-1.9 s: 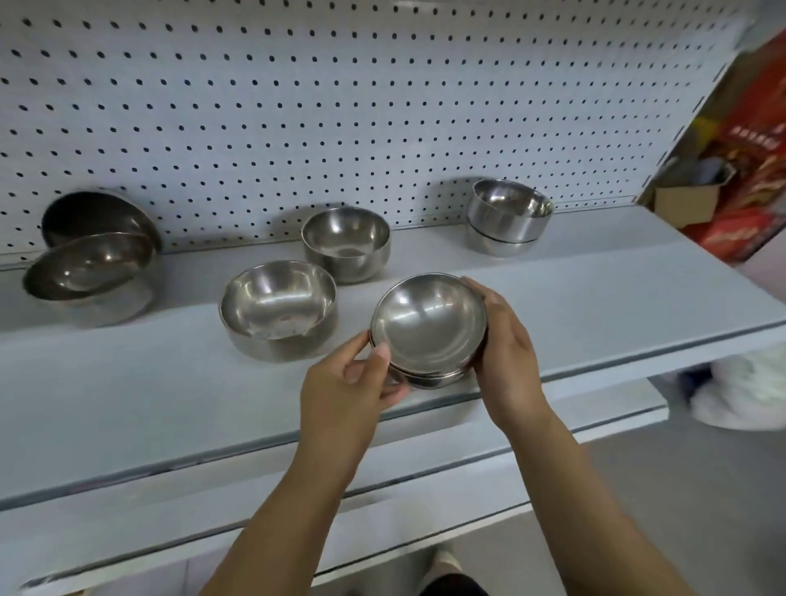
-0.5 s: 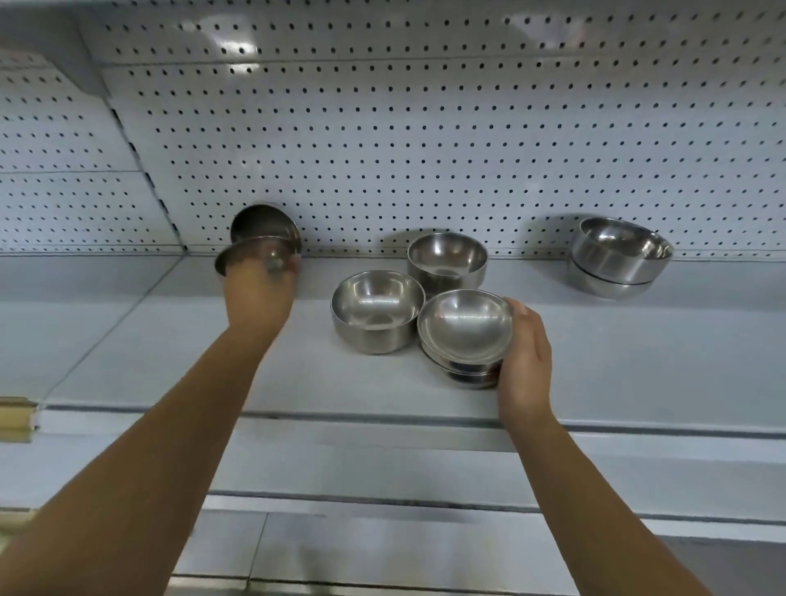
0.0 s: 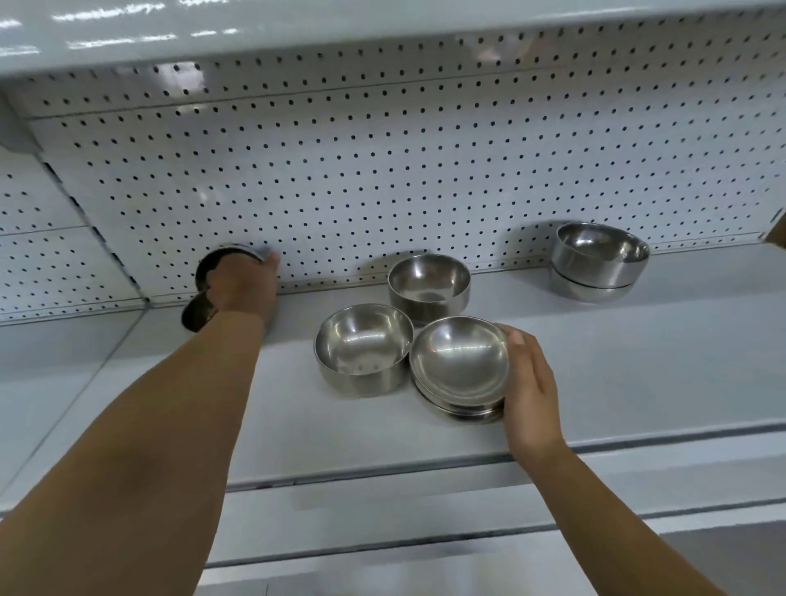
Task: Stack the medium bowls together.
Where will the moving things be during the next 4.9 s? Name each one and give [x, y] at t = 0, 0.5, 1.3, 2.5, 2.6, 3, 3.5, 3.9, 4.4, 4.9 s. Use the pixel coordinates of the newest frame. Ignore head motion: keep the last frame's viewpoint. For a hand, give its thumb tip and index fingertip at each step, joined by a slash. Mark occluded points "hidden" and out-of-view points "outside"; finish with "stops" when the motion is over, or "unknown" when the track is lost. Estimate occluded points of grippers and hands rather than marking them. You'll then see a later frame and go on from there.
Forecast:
stack of medium steel bowls: [461, 366] [458, 365] [457, 369] [462, 404] [465, 405] [519, 388] [576, 357] [598, 344] [615, 342] [610, 342]
medium steel bowl: [230, 268] [248, 265] [442, 284] [464, 356] [465, 354] [516, 337] [575, 316] [596, 310] [610, 304] [603, 307]
large steel bowl: [599, 254] [599, 254] [599, 254] [599, 254] [599, 254] [599, 254] [599, 254] [607, 248] [694, 250] [673, 255]
left hand: [276, 246]/[256, 282] [269, 249]/[272, 264] [415, 317]/[423, 323] [462, 405]/[411, 362] [465, 399]/[415, 358] [518, 381]/[466, 340] [603, 362]/[506, 311] [639, 335]/[538, 297] [653, 341]/[554, 293] [642, 346]/[546, 292]
right hand: [517, 337]/[490, 328] [516, 337]/[489, 330] [520, 339]/[489, 331] [526, 336]/[495, 320] [529, 337]/[495, 324] [570, 321]/[536, 312] [606, 274]/[627, 251] [610, 274]/[631, 269] [688, 272]/[709, 268] [666, 277]/[688, 256]

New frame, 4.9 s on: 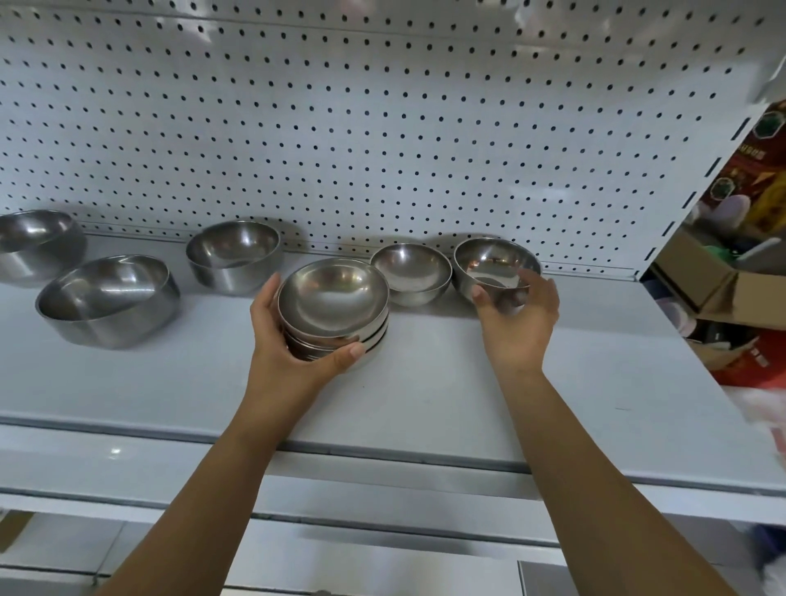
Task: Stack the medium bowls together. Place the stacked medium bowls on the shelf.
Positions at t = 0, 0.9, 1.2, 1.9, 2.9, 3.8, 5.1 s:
stack of medium steel bowls: [335, 342] [335, 341] [338, 341] [338, 354] [318, 344] [577, 491] outside
medium steel bowl: [333, 302] [334, 302] [337, 302] [338, 336] [323, 331] [590, 475] outside
medium steel bowl: [410, 273] [413, 267] [414, 226] [339, 291] [344, 290] [636, 415] hidden
left hand: [361, 352]/[287, 276] [353, 356]/[296, 275] [357, 358]/[297, 274] [333, 324]/[288, 267] [303, 325]/[311, 248] [597, 480]/[596, 339] unknown
right hand: [472, 292]/[505, 274] [407, 288]/[430, 289] [424, 257]/[444, 258] [363, 316]/[377, 283] [322, 376]/[376, 306] [574, 527]/[675, 450] unknown

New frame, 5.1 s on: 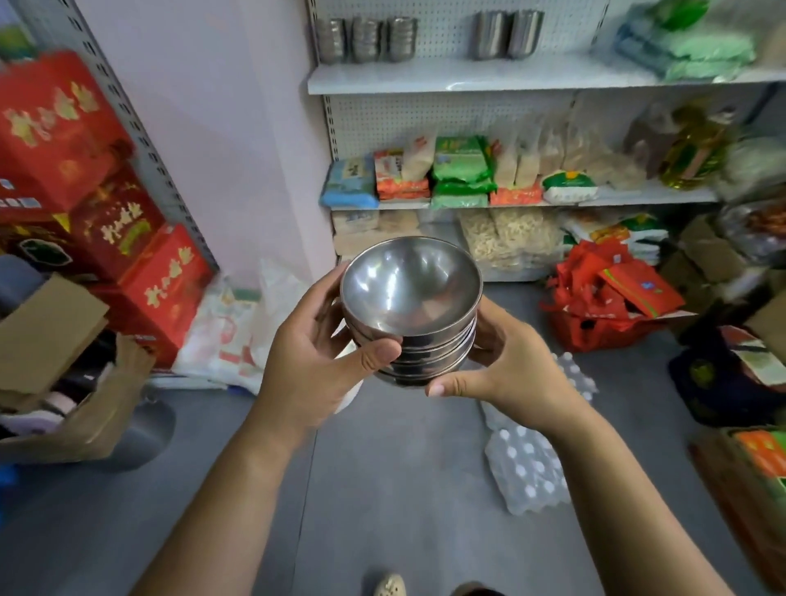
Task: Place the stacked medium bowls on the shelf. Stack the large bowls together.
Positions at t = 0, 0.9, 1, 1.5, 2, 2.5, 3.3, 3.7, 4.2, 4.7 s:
stack of medium steel bowls: [414, 367] [445, 138] [443, 131] [424, 75] [431, 56] [451, 45] [443, 46] [441, 45] [442, 45] [448, 27]
medium steel bowl: [414, 350] [444, 131] [442, 124] [424, 69] [430, 51] [449, 39] [442, 40] [440, 40] [441, 38] [448, 22]
medium steel bowl: [411, 291] [442, 103] [441, 97] [424, 45] [430, 30] [448, 21] [442, 26] [439, 26] [441, 24] [447, 14]
left hand: [405, 341]/[363, 264] [440, 129]/[411, 122] [437, 116]/[409, 117] [419, 56]/[403, 58] [422, 43]/[409, 46] [441, 35]/[429, 31] [425, 57]/[413, 61] [422, 63]/[412, 69] [422, 64]/[412, 69] [420, 70]/[406, 72]
right hand: [432, 394]/[444, 296] [447, 177]/[448, 145] [446, 170]/[446, 142] [427, 104]/[432, 84] [433, 82]/[434, 66] [449, 60]/[449, 45] [439, 54]/[446, 45] [435, 53]/[445, 44] [434, 50]/[449, 44] [433, 60]/[427, 53]

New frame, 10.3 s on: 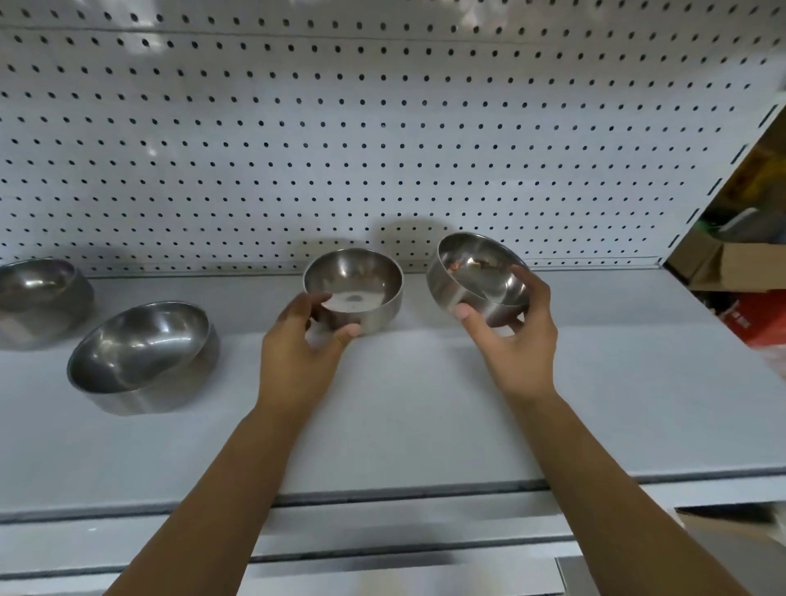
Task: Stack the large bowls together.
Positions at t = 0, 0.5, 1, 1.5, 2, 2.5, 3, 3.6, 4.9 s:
large steel bowl: [479, 278] [449, 251] [405, 279] [404, 289] [361, 297] [317, 318] [315, 323] [316, 350] [188, 364]
large steel bowl: [352, 289] [395, 315] [400, 339] [404, 343] [360, 349] [321, 372] [318, 379] [315, 386] [187, 395]
large steel bowl: [144, 356] [144, 356] [144, 356] [144, 356] [144, 356] [154, 353] [147, 288] [282, 286] [176, 300]
left hand: [355, 328]/[331, 300] [382, 357]/[343, 288] [381, 354]/[358, 299] [375, 354]/[353, 306] [229, 374]/[193, 364] [177, 384]/[107, 370] [153, 353]/[80, 334] [257, 339]/[212, 299] [10, 335]/outside
right hand: [456, 311]/[505, 268] [426, 285]/[499, 239] [385, 321]/[455, 254] [388, 334]/[452, 263] [335, 371]/[389, 285] [290, 403]/[345, 300] [292, 407]/[343, 302] [302, 387]/[345, 304] [127, 414]/[216, 305]

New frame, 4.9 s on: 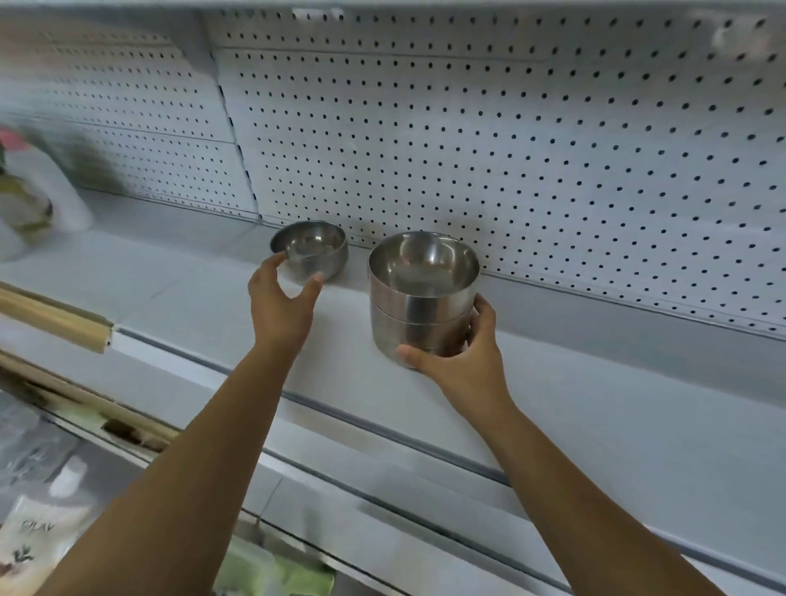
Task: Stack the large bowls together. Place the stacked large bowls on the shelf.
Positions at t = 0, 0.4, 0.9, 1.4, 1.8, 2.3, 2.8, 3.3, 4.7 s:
large steel bowl: [421, 329] [417, 330] [414, 329] [413, 329] [408, 328] [430, 344] [730, 502] hidden hidden
large steel bowl: [419, 354] [411, 352] [406, 350] [406, 352] [401, 351] [421, 366] [705, 519] hidden hidden
large steel bowl: [424, 275] [424, 277] [424, 278] [419, 304] [414, 303] [436, 320] [757, 475] hidden hidden
large steel bowl: [309, 251] [310, 250] [370, 181] [434, 245] [437, 249] [462, 261] outside hidden hidden
left hand: [320, 273]/[287, 254] [314, 273]/[291, 257] [335, 227]/[316, 200] [386, 264]/[384, 223] [392, 277]/[377, 215] [413, 288]/[408, 222] [744, 428]/[748, 320] unknown
right hand: [396, 354]/[460, 288] [397, 351]/[461, 291] [397, 357]/[458, 293] [396, 354]/[458, 292] [396, 352]/[460, 291] [419, 368]/[485, 306] [689, 512]/outside unknown

